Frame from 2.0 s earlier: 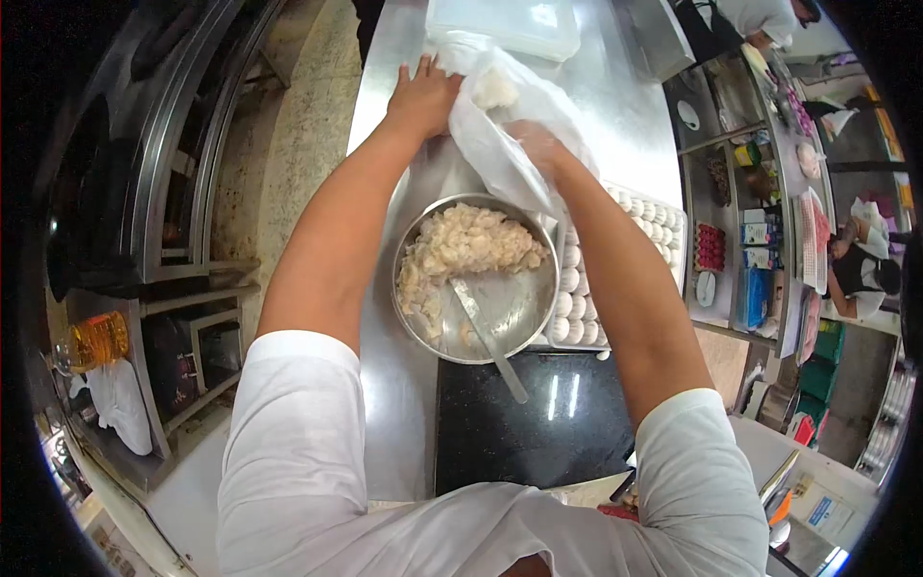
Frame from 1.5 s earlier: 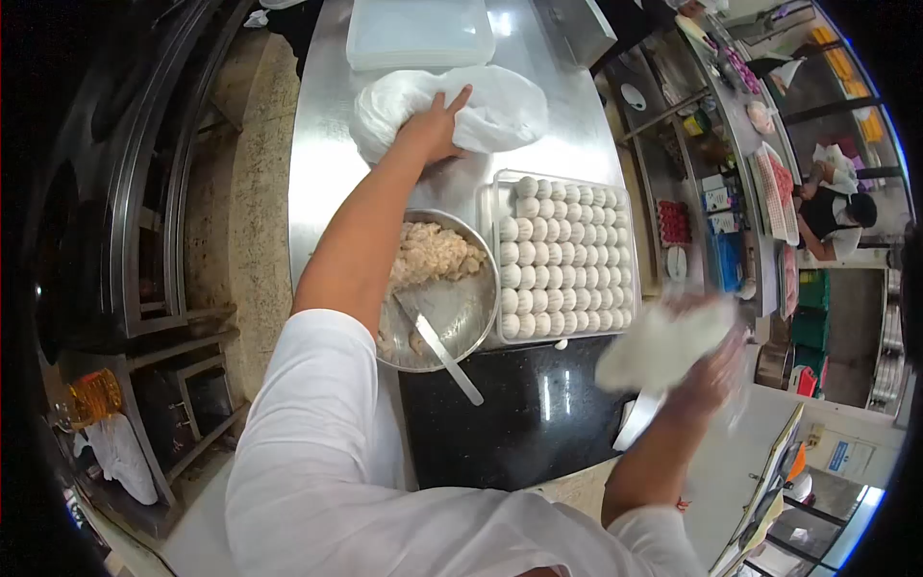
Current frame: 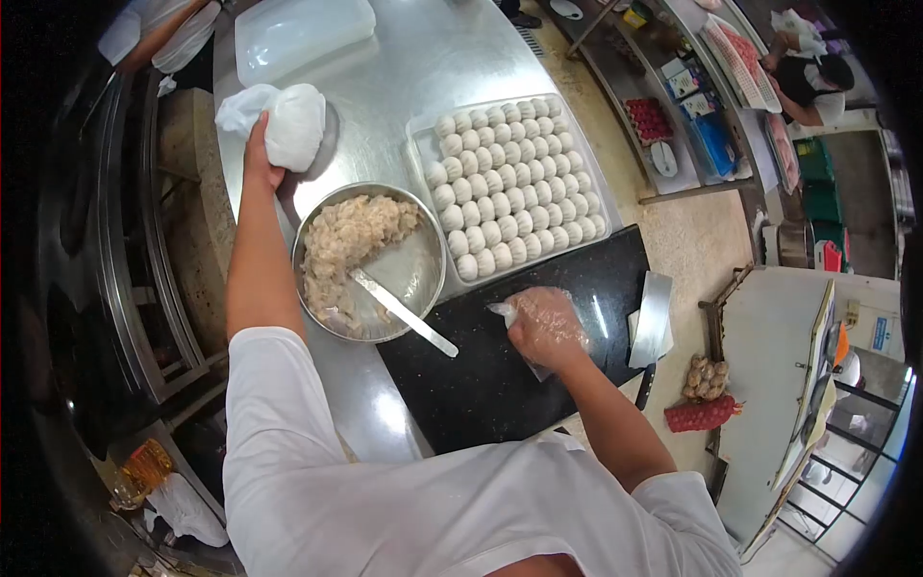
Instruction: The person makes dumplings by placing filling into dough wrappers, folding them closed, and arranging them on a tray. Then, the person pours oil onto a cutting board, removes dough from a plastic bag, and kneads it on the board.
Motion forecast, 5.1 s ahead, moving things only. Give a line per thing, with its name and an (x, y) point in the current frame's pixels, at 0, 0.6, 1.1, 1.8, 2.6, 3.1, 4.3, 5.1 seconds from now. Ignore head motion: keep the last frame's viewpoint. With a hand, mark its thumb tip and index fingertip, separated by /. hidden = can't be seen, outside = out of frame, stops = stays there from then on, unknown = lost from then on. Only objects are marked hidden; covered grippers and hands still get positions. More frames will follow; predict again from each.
lump of white dough: (513, 314) (553, 349) (592, 385) (487, 448) (289, 537) (436, 514) (650, 422) (595, 445)
plastic bottle of yellow oil: (141, 472) (141, 472) (141, 472) (141, 472) (142, 472) (258, 529) (420, 488) (446, 511)
left hand: (267, 109)/(278, 106) (305, 392)/(293, 378) (478, 478)/(471, 464) (352, 515)/(349, 506) (136, 480)/(139, 479) (242, 553)/(244, 547) (471, 461)/(443, 462) (444, 502)/(424, 486)
right hand: (517, 321)/(511, 300) (527, 306)/(529, 300) (593, 348)/(594, 331) (481, 442)/(472, 412) (291, 541)/(261, 511) (448, 520)/(436, 482) (662, 427)/(668, 383) (618, 451)/(622, 416)

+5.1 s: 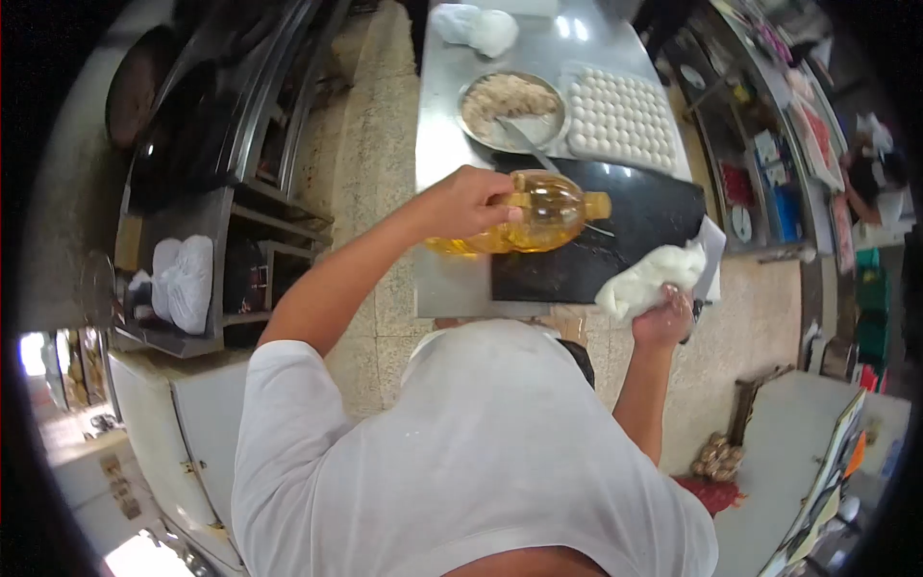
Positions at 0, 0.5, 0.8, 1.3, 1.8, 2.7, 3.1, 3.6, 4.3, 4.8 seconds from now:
lump of white dough: (650, 280) (562, 229) (555, 233) (632, 230) (561, 232) (576, 229) (584, 216) (596, 223) (593, 238) (598, 248)
plastic bottle of yellow oil: (516, 213) (278, 174) (194, 189) (181, 213) stops
round metal bowl of filling: (512, 111) (512, 111) (512, 111) (512, 111) (512, 111) (512, 111) (512, 111) (512, 112) (508, 91) (508, 91)
flat metal spatula: (526, 144) (526, 144) (526, 144) (526, 144) (526, 144) (526, 144) (526, 144) (527, 146) (490, 115) (490, 115)
left hand: (517, 213)/(502, 203) (279, 160)/(285, 165) (184, 182)/(188, 186) (172, 208)/(171, 213) (305, 190)/(305, 181) (637, 238)/(630, 219) (643, 231)/(638, 209) (459, 138)/(469, 151) (564, 228)/(541, 201) (583, 243)/(587, 221)
right hand: (671, 287)/(676, 258) (577, 226)/(586, 197) (566, 227)/(581, 202) (639, 224)/(650, 216) (573, 220)/(588, 208) (576, 233)/(581, 199) (578, 217)/(586, 185) (600, 199)/(602, 173) (563, 184)/(572, 173) (589, 232)/(594, 225)

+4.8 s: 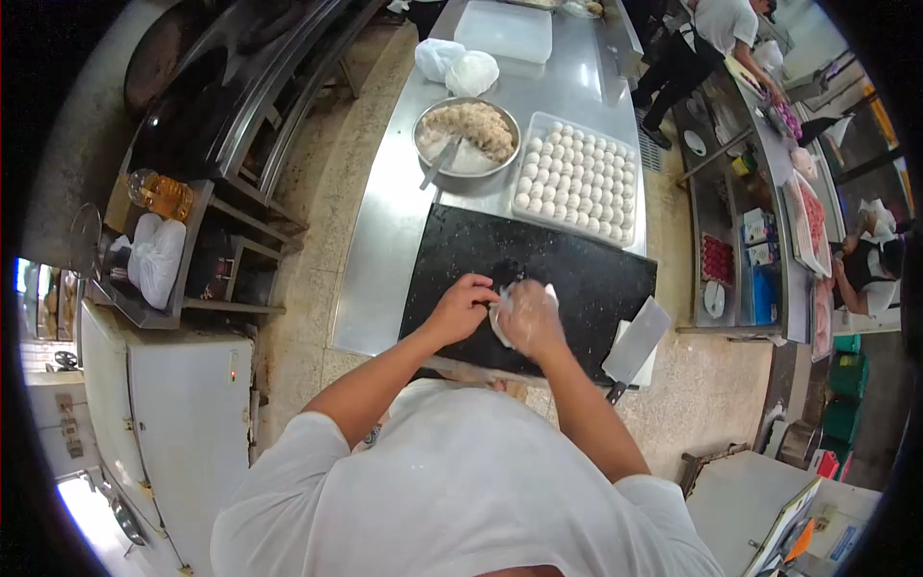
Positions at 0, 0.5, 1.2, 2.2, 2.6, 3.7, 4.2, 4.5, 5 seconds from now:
left hand: (495, 309)/(504, 287) (557, 309)/(565, 287) (506, 305)/(509, 273) (558, 261)/(550, 257) (558, 306)/(553, 288) (524, 303)/(529, 273) (559, 272)/(559, 258) (558, 288)/(560, 284) (573, 296)/(577, 274)
right hand: (504, 298)/(512, 292) (515, 297)/(521, 272) (525, 270)/(523, 276) (511, 274)/(517, 257) (510, 311)/(518, 294) (486, 299)/(496, 285) (511, 277)/(519, 255) (522, 320)/(532, 297) (542, 299)/(545, 283)

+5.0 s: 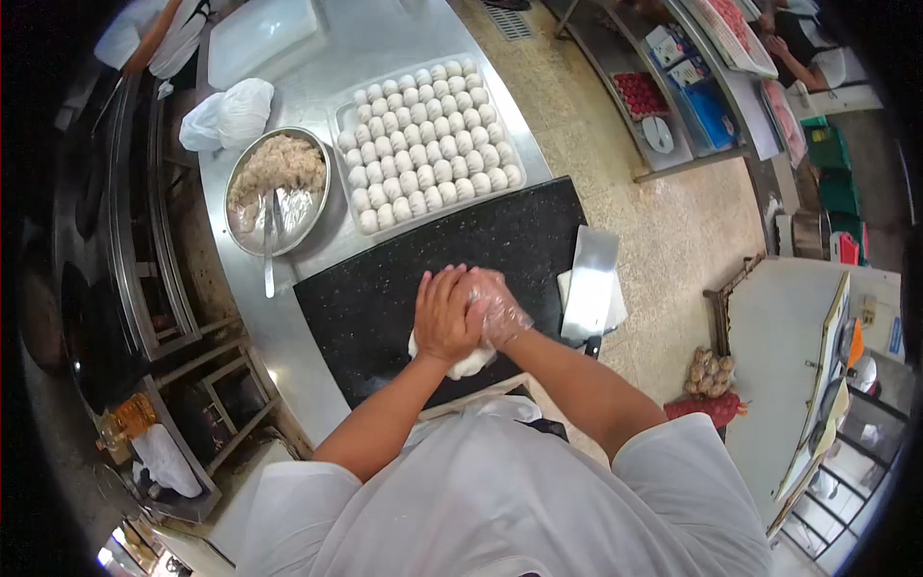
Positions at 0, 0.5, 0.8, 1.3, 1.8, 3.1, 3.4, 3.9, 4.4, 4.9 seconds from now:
lump of white dough: (456, 351) (432, 366) (452, 357) (458, 336) (485, 324) (434, 312) (456, 320) (458, 329) (422, 364) (450, 386)
left hand: (482, 300)/(473, 269) (427, 335)/(425, 297) (454, 361)/(446, 326) (461, 273)/(454, 259) (503, 350)/(488, 318) (465, 285)/(456, 261) (470, 299)/(449, 277) (456, 332)/(439, 302) (415, 343)/(407, 286) (419, 397)/(421, 372)
right hand: (454, 312)/(448, 291) (423, 335)/(428, 324) (414, 340)/(413, 313) (427, 312)/(424, 288) (452, 357)/(445, 321) (408, 292)/(403, 259) (400, 315)/(389, 280) (410, 344)/(397, 317) (404, 338)/(408, 324) (463, 313)/(438, 322)

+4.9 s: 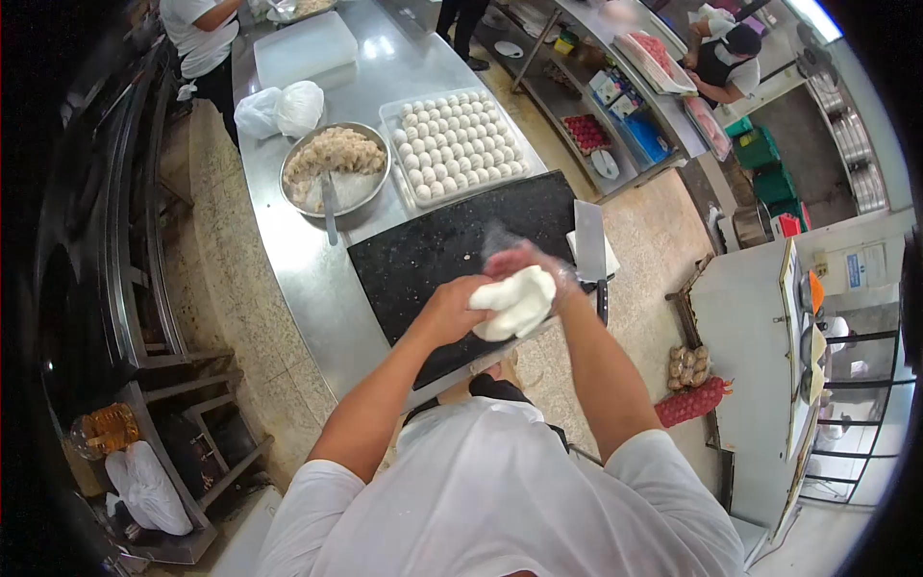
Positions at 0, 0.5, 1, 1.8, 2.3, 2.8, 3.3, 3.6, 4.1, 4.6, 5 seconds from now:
lump of white dough: (513, 303) (496, 281) (482, 284) (491, 277) (498, 282) (474, 270) (472, 277) (471, 281) (496, 281) (466, 292) (487, 283)
left hand: (491, 312)/(490, 290) (486, 270)/(483, 245) (477, 227)/(471, 223) (514, 236)/(497, 208) (478, 259)/(467, 250) (507, 232)/(496, 216) (509, 276)/(498, 254) (483, 267)/(473, 243) (490, 283)/(481, 248) (470, 308)/(453, 239) (486, 278)/(473, 235)
right hand: (519, 236)/(493, 257) (455, 286)/(455, 262) (464, 272)/(458, 247) (481, 244)/(478, 223) (462, 291)/(463, 274) (464, 258)/(460, 229) (511, 278)/(508, 259) (482, 254)/(482, 225) (490, 234)/(489, 251) (457, 265)/(461, 250) (473, 250)/(471, 241)

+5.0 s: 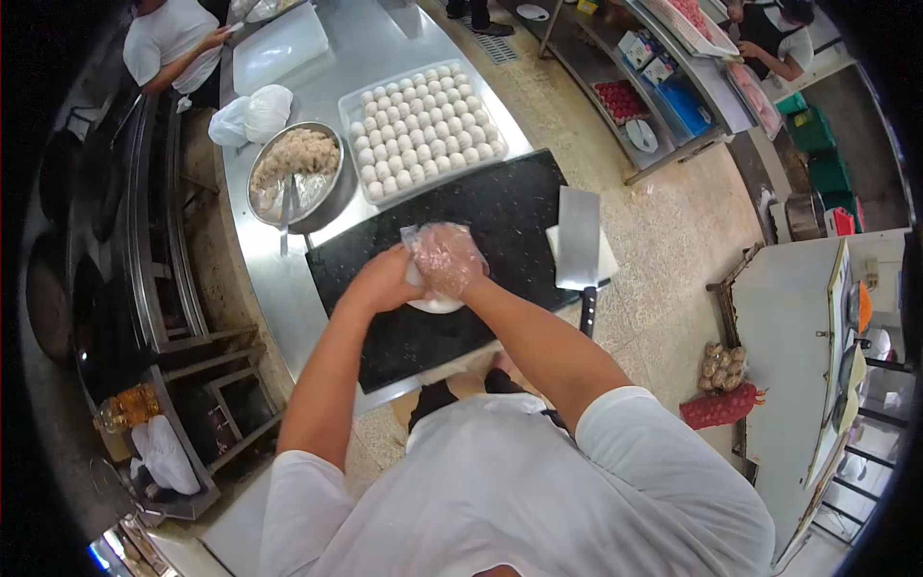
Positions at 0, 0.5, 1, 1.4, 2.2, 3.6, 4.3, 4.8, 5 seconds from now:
lump of white dough: (436, 293) (421, 293) (434, 277) (439, 288) (449, 308) (442, 294) (456, 318) (425, 280) (426, 276)
left hand: (430, 288)/(420, 239) (455, 281)/(447, 245) (443, 259)/(433, 221) (433, 337)/(433, 283) (462, 302)/(448, 265) (422, 322)/(416, 262) (461, 310)/(450, 275) (455, 254)/(445, 225) (456, 247)/(439, 210)
right hand: (420, 256)/(422, 244) (437, 283)/(448, 248) (423, 228)/(436, 221) (402, 296)/(414, 267) (433, 260)/(437, 260) (389, 278)/(398, 256) (440, 273)/(439, 266) (432, 234)/(438, 206) (432, 221)/(441, 204)

